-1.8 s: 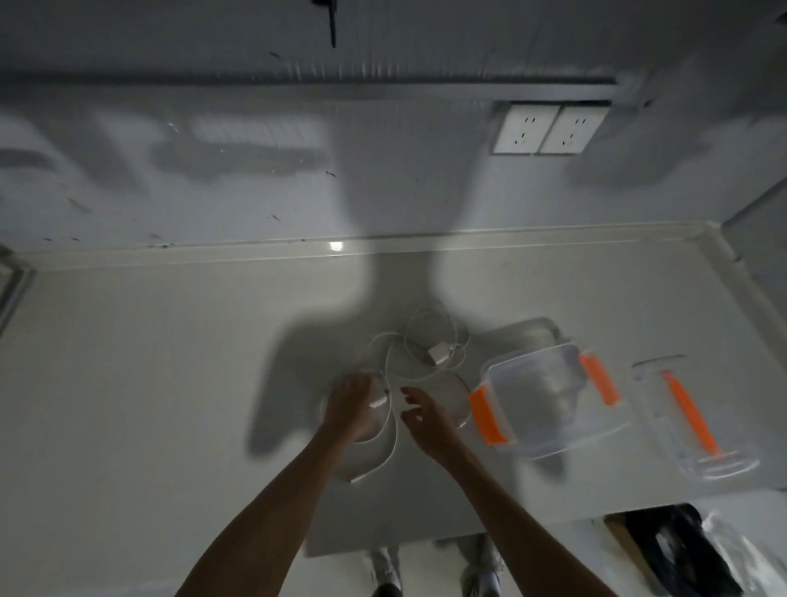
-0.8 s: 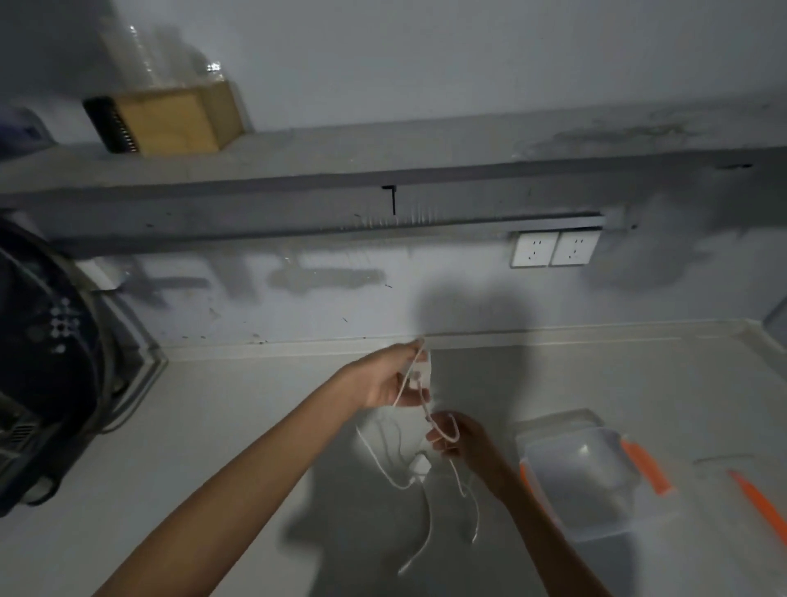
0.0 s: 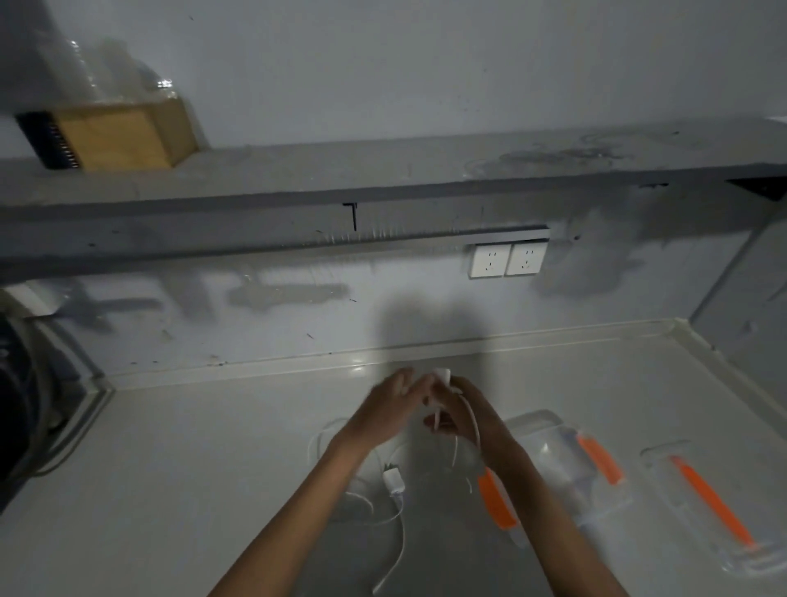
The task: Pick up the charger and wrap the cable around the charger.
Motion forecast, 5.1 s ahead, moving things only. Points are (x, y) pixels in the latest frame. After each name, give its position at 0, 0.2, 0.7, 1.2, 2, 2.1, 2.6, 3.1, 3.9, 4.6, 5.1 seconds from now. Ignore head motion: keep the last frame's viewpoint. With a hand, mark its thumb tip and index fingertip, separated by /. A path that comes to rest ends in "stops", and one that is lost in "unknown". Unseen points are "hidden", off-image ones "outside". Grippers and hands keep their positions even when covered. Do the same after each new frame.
white charger with cable: (440, 380) (440, 387) (521, 366) (568, 308) (674, 229) (664, 228) (677, 206) (751, 200) (768, 75) outside outside
left hand: (426, 376)/(424, 381) (454, 378)/(456, 383) (530, 368)/(518, 357) (576, 313)/(560, 297) (707, 227)/(678, 204) (683, 225)/(668, 209) (669, 201)/(667, 201) (732, 211)/(735, 178) outside outside outside
right hand: (430, 386)/(428, 387) (446, 362)/(417, 379) (586, 276)/(533, 298) (662, 320)/(663, 286) (633, 353)/(638, 360) (647, 350)/(663, 361) (690, 288)/(645, 299) outside (725, 246)/(708, 277) outside (749, 228)/(756, 248)

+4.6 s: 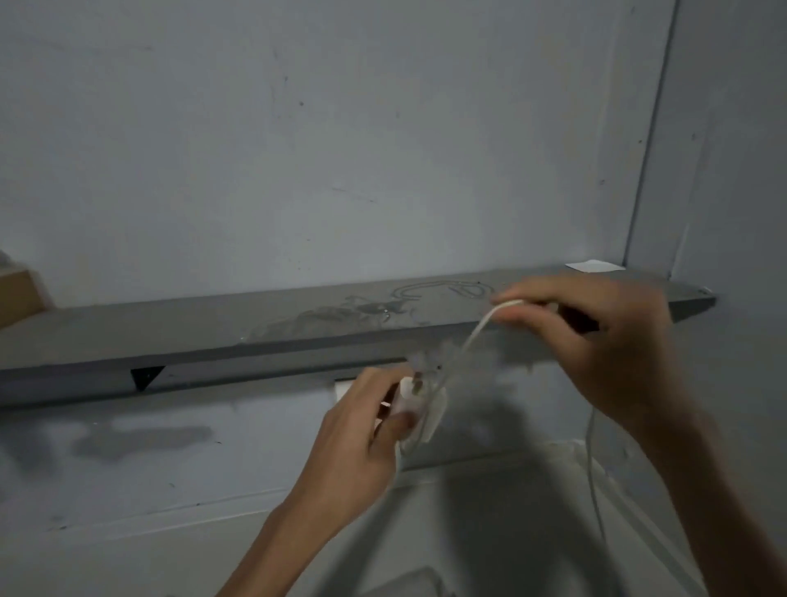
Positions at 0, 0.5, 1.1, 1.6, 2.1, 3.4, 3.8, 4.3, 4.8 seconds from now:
white charger with cable: (422, 409) (422, 358) (391, 381) (461, 405) (386, 377) (361, 387) (410, 462) (376, 429) (368, 453)
left hand: (410, 410)/(425, 381) (414, 358)/(420, 336) (383, 377)/(388, 357) (453, 410)/(463, 372) (369, 375)/(375, 361) (345, 388)/(348, 367) (390, 458)/(411, 426) (365, 434)/(377, 401) (332, 431)/(364, 414)
right hand: (502, 300)/(494, 303) (432, 396)/(427, 418) (445, 489)/(436, 476) (456, 352)/(454, 350) (393, 506)/(377, 507) (385, 541)/(370, 537) (465, 382)/(453, 379) (398, 449)/(366, 438) (379, 492)/(370, 455)

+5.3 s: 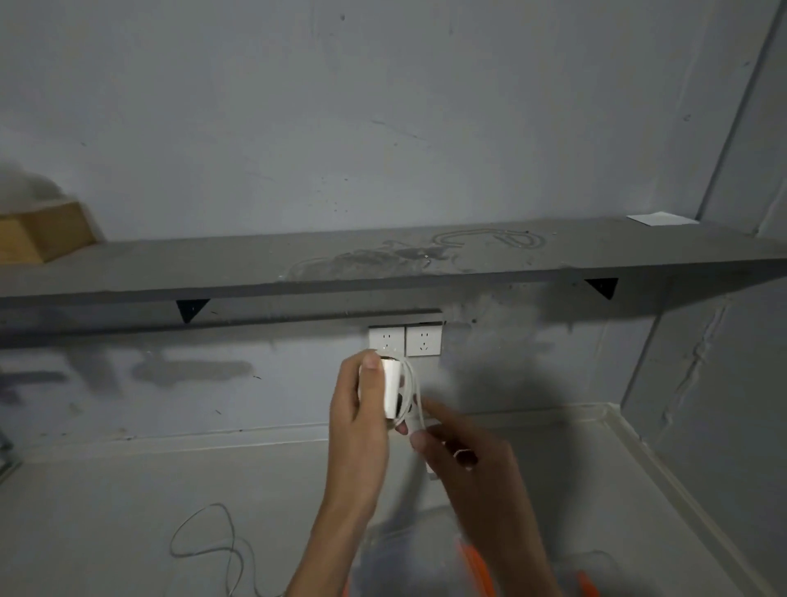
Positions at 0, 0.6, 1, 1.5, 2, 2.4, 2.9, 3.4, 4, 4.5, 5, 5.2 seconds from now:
white charger with cable: (395, 388) (428, 405) (420, 425) (395, 450) (381, 445) (381, 434) (330, 425) (314, 439) (315, 466) (308, 501) (362, 505) (413, 497)
left hand: (375, 357)/(400, 360) (390, 372)/(428, 370) (393, 382)/(424, 403) (373, 407)/(397, 426) (369, 409)/(393, 419) (375, 410)/(391, 398) (318, 395)/(344, 385) (339, 421)/(334, 403) (368, 465)/(323, 467) (379, 507)/(341, 467) (413, 516)/(396, 472) (448, 498)/(432, 458)
right hand: (416, 437)/(410, 403) (464, 406)/(459, 395) (440, 429)/(427, 421) (414, 450)/(401, 458) (399, 428)/(381, 463) (392, 452)/(368, 456) (379, 471)/(370, 441) (403, 453)/(396, 440) (391, 458)/(416, 425) (378, 467)/(422, 408) (420, 478)/(436, 413) (459, 474)/(444, 455)

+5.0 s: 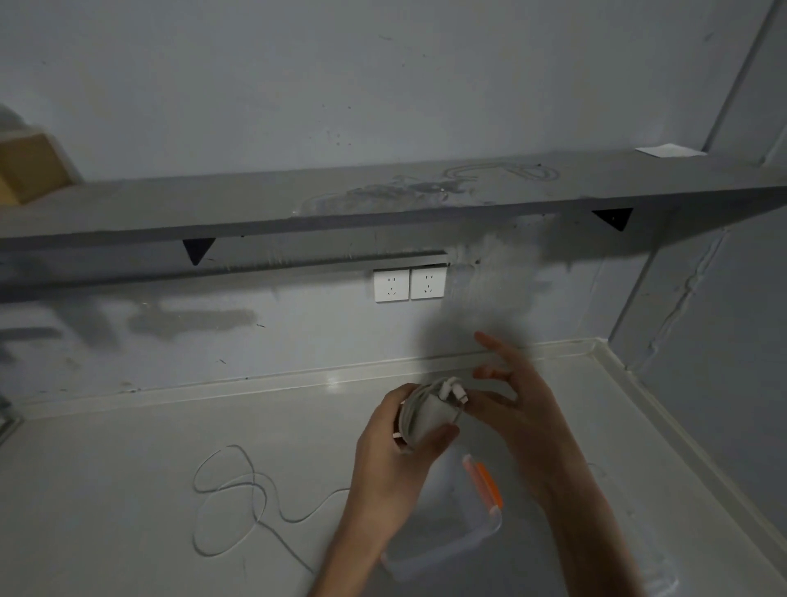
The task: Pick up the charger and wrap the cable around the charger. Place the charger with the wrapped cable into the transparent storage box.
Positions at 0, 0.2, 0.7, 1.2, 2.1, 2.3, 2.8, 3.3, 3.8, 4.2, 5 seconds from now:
white charger with cable: (429, 414) (477, 404) (620, 390) (472, 464) (397, 490) (396, 492) (368, 469) (361, 479) hidden hidden hidden
white charger with long cable: (246, 497) (246, 497) (246, 497) (246, 497) (246, 497) (246, 497) (344, 548) (267, 429) (211, 255) (412, 256) (645, 194)
left hand: (454, 430)/(437, 393) (488, 412)/(469, 379) (574, 418)/(565, 380) (463, 501)/(432, 456) (382, 502)/(371, 500) (385, 503)/(372, 496) outside/(347, 569) (270, 436)/(270, 420) (215, 269)/(209, 236) (430, 282)/(435, 221) (752, 200)/(729, 178)
right hand: (461, 396)/(475, 337) (495, 392)/(484, 375) (585, 382)/(591, 372) (456, 478)/(448, 461) (405, 508)/(408, 505) (406, 513)/(424, 499) (396, 481)/(386, 475) (282, 454)/(271, 455) (233, 359)/(218, 368) (535, 184)/(513, 192) (639, 367)/(620, 420)

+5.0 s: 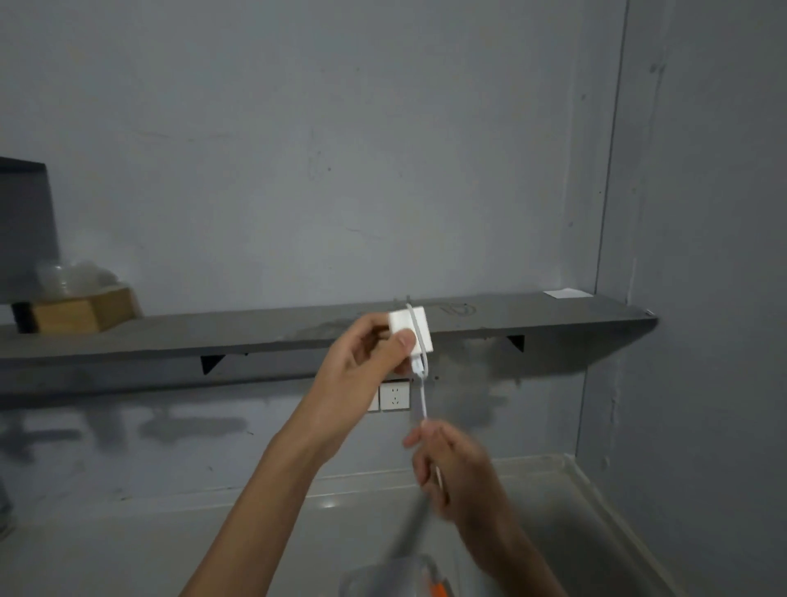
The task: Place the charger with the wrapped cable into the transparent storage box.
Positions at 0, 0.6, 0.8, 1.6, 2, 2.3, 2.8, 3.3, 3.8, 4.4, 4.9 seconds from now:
white charger with long cable: (412, 332) (403, 383) (419, 377) (354, 343) (404, 367) (386, 331) (356, 355) (396, 362) (350, 346) (397, 398) (357, 372)
left hand: (409, 337)/(416, 328) (396, 394)/(408, 366) (409, 389)/(427, 353) (353, 349)/(363, 329) (398, 368)/(413, 348) (375, 334)/(382, 317) (351, 361)/(362, 345) (381, 366)/(398, 337) (345, 350)/(352, 336) (380, 398)/(400, 376) (353, 378)/(361, 363)
right hand: (426, 424)/(408, 451) (442, 321)/(434, 325) (438, 291)/(435, 286) (380, 405)/(382, 417) (406, 300)/(404, 313) (383, 370)/(375, 386) (391, 385)/(384, 390) (399, 342)/(390, 345) (358, 489)/(352, 468) (396, 359)/(391, 361) (358, 485)/(355, 492)

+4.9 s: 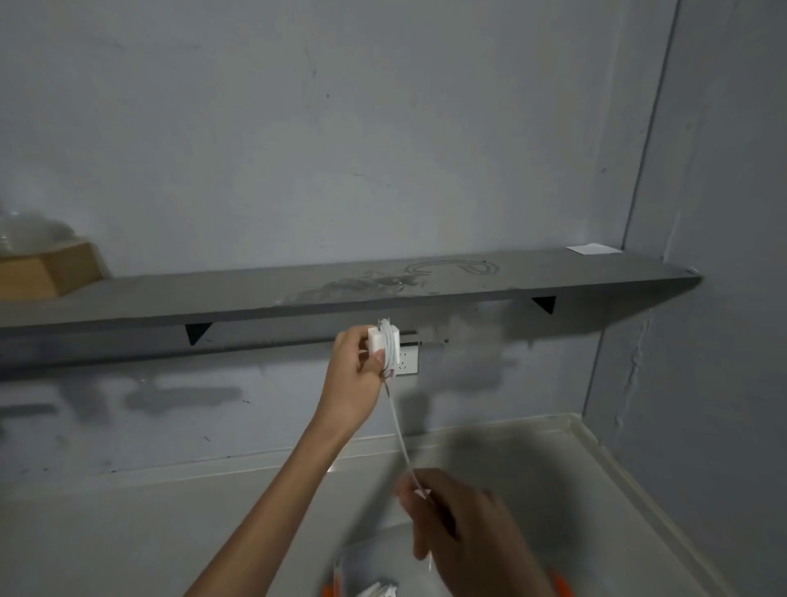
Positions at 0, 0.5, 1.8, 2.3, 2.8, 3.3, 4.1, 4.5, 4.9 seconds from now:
white charger with long cable: (385, 346) (466, 402) (468, 421) (441, 430) (381, 370) (461, 447) (385, 407) (410, 418) (414, 417)
left hand: (378, 352)/(389, 335) (439, 410)/(474, 396) (435, 432)/(473, 408) (430, 434)/(458, 411) (371, 383)/(390, 368) (436, 451)/(457, 446) (382, 415)/(388, 390) (404, 424)/(418, 400) (410, 423)/(424, 401)
right hand: (403, 490)/(398, 498) (471, 302)/(463, 299) (497, 296)/(488, 291) (484, 311)/(473, 310) (389, 502)/(377, 487) (476, 345)/(471, 350) (428, 456)/(417, 436) (438, 426)/(431, 414) (449, 434)/(437, 423)

